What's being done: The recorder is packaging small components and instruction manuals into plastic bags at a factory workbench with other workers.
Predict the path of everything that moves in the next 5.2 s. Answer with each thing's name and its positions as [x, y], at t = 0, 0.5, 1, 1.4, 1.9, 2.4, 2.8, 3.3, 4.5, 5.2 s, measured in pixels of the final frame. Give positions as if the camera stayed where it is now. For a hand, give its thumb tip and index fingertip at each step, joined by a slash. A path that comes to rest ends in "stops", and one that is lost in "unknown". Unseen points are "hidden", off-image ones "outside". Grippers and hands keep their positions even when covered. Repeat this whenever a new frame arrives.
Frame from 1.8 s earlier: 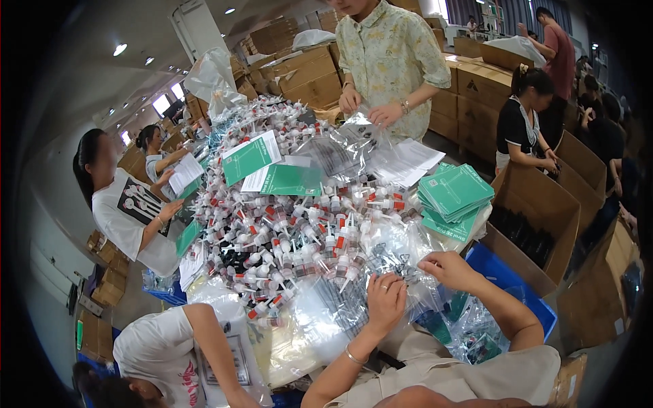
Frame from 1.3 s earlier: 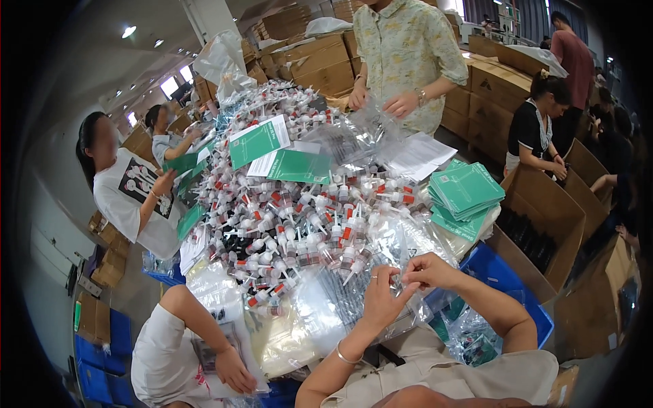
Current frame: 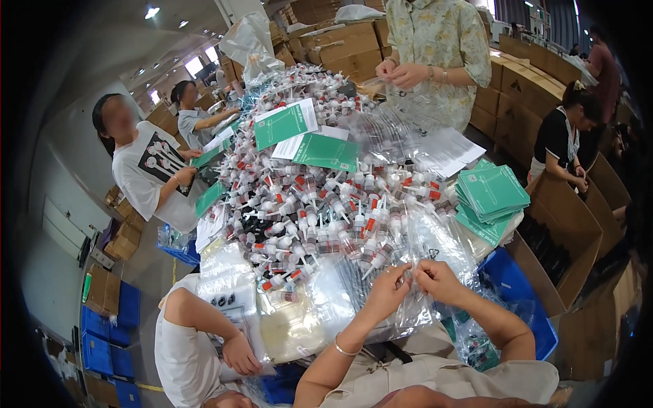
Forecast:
clear plastic bag: [408, 289] [393, 275] [396, 276] [400, 277] [407, 271] [389, 300] [382, 305] [390, 295] [385, 295] [375, 296]
green manual with white sheet: [320, 150] [320, 150] [311, 143] [314, 143] [337, 186] [369, 250] [375, 254] [410, 223] [398, 289] [387, 296]
green manual with white sheet: [285, 124] [285, 124] [285, 124] [285, 124] [281, 172] [289, 203] stops
left hand: [403, 284]/[407, 263] [383, 284]/[385, 261] [391, 287]/[391, 263] [394, 287]/[396, 261] [396, 277]/[400, 262] [367, 260]/[372, 256] [369, 266]/[377, 264] [390, 279]/[391, 267] [436, 297]/[440, 255] [435, 289]/[437, 252]
right hand: [414, 273]/[420, 283] [366, 195]/[366, 174] [325, 159]/[318, 149] [327, 161]/[321, 151] [347, 183]/[337, 174] [395, 289]/[385, 271] [414, 253]/[409, 243] [442, 212]/[440, 209] [429, 279]/[426, 285] [424, 280]/[420, 285]

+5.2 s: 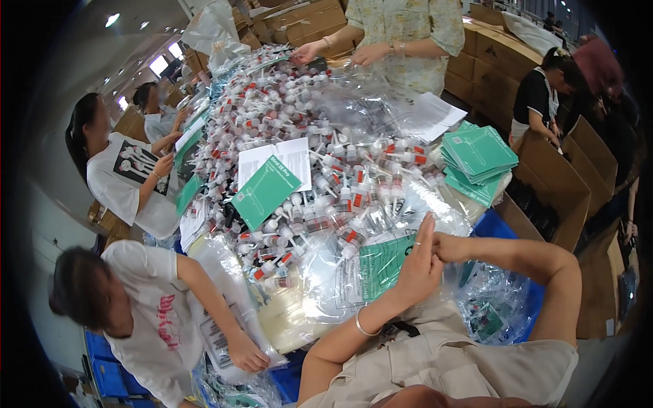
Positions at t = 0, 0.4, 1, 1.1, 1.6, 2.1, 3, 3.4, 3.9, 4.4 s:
clear plastic bag: [372, 270] [374, 279] [369, 267] [367, 268] [345, 269] [357, 256] stops
green manual with white sheet: [384, 268] [379, 276] [372, 266] [373, 266] [352, 262] [365, 254] stops
handful of small red-labeled bottles: hidden [347, 228] [410, 232] [415, 239] [381, 258] [351, 273] stops
small metal tool: hidden hidden hidden hidden hidden hidden hidden hidden [344, 170] [355, 162]
left hand: [432, 256]/[431, 217] [419, 260]/[417, 249] [399, 254]/[388, 220] [398, 255]/[388, 217] [392, 246]/[377, 200] [394, 250]/[387, 216] [404, 256]/[395, 223] stops
right hand: [419, 247]/[415, 253] [358, 243]/[352, 235] [410, 251]/[403, 242] [416, 257]/[409, 250] [375, 262]/[368, 261] [368, 178]/[371, 178] [358, 152]/[359, 146] [353, 175]/[358, 173] [359, 179]/[354, 169] [361, 156]/[374, 161]

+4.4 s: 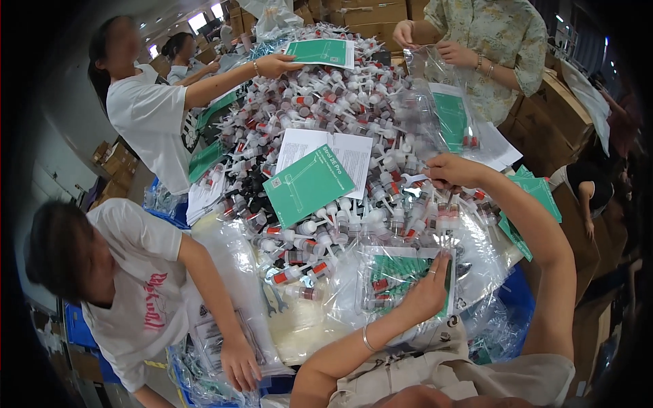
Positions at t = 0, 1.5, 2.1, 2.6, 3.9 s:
clear plastic bag: [393, 280] [382, 290] [396, 270] [395, 270] [401, 269]
green manual with white sheet: [400, 280] [390, 286] [401, 266] [398, 263] [401, 261]
handful of small red-labeled bottles: [382, 290] [375, 307] [385, 285] [384, 288] [389, 283]
small black plastic parts: hidden hidden [262, 193] [280, 191] [298, 256]
left hand: [439, 287]/[442, 255] [432, 268]/[421, 227] [439, 275]/[439, 252] [436, 270]/[433, 240] [440, 275]/[441, 246]
right hand: [426, 174]/[438, 184] [434, 270]/[425, 266] [276, 207]/[271, 197] [262, 172]/[267, 182] [321, 265]/[315, 261]

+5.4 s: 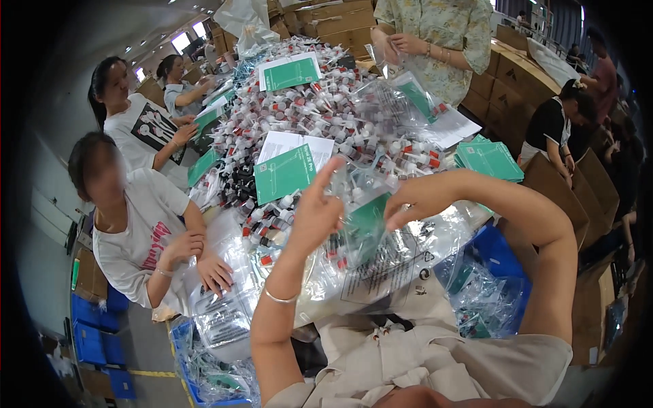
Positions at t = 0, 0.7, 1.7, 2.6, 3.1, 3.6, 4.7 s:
clear plastic bag: [362, 216] [385, 195] [497, 310] hidden hidden hidden hidden
green manual with white sheet: [367, 220] [385, 212] [495, 312] hidden hidden hidden hidden
left hand: [339, 205]/[338, 162] [344, 117]/[367, 69] [352, 387]/[372, 374] [324, 397]/[340, 390] [416, 323]/[420, 310] [410, 300]/[404, 279] [396, 285]/[400, 276]
right hand: [394, 227]/[387, 215] [373, 145]/[381, 130] [497, 291]/[494, 290] [464, 316]/[464, 307] [443, 295]/[435, 297] [405, 292]/[404, 296] [406, 292]/[410, 301]

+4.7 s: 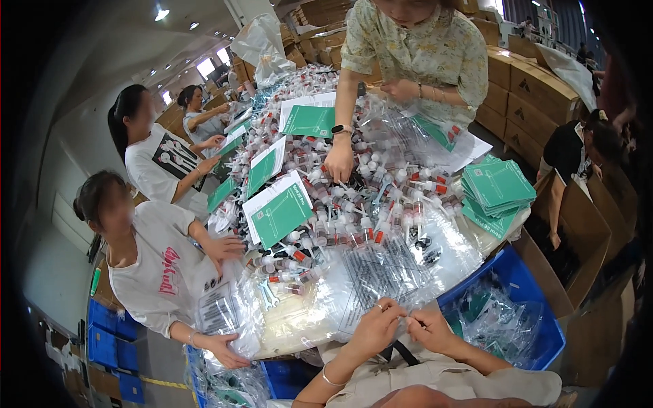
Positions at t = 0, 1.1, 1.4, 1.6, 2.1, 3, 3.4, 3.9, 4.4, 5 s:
green manual with white sheet: [280, 211] [280, 211] [280, 211] [273, 219] [295, 199] [475, 291] [455, 329] [432, 329] [382, 322] [333, 303]
clear plastic bag: [386, 280] [387, 291] [386, 290] [384, 285] [384, 290] [401, 284] [393, 292] [390, 302] [394, 307] [370, 289]
left hand: [396, 315]/[400, 307] [375, 301]/[389, 276] [379, 294]/[395, 273] [381, 294]/[397, 272] [380, 290]/[397, 271] [426, 314]/[438, 282] [434, 310]/[444, 278] [434, 321]/[445, 285] [446, 336]/[456, 293] [408, 300]/[409, 276]
right hand: [406, 322]/[411, 332] [409, 324]/[402, 314] [321, 231]/[320, 207] [308, 214]/[315, 187] [336, 188]/[335, 181] [507, 293]/[501, 299] [491, 316]/[487, 326] [476, 316]/[474, 327] [449, 322]/[445, 326] [379, 296]/[370, 292]

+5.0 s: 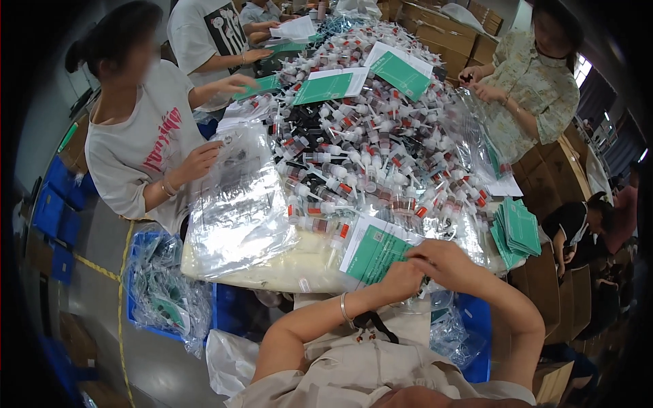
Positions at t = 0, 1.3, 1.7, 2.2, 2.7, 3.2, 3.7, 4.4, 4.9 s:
green manual with white sheet: [380, 255] [389, 247] [405, 243] [388, 250] [386, 249] [388, 247] [384, 250] [402, 246] [379, 243]
clear plastic bag: [386, 253] [394, 248] [404, 244] [390, 251] [390, 250] [391, 252] [388, 253] [403, 244] [381, 243]
handful of small red-labeled bottles: hidden [432, 268] [391, 237] [385, 250] [385, 253] [385, 252] [381, 246] [399, 243] [381, 247]
small metal tool: hidden hidden hidden hidden hidden [445, 131] [481, 215] hidden hidden
left hand: [414, 280]/[427, 259] [424, 251]/[434, 216] [443, 263]/[467, 224] [426, 264]/[444, 237] [426, 268]/[443, 243] [428, 266]/[444, 240] [422, 259]/[431, 233] [446, 252]/[467, 210] [424, 260]/[433, 231]
right hand: [416, 267]/[408, 258] [431, 271]/[424, 255] [411, 251]/[405, 230] [444, 180]/[443, 178] [430, 164]/[428, 157] [446, 147]/[444, 141] [476, 221]/[478, 221] [425, 241]/[422, 245] [415, 211]/[415, 210]

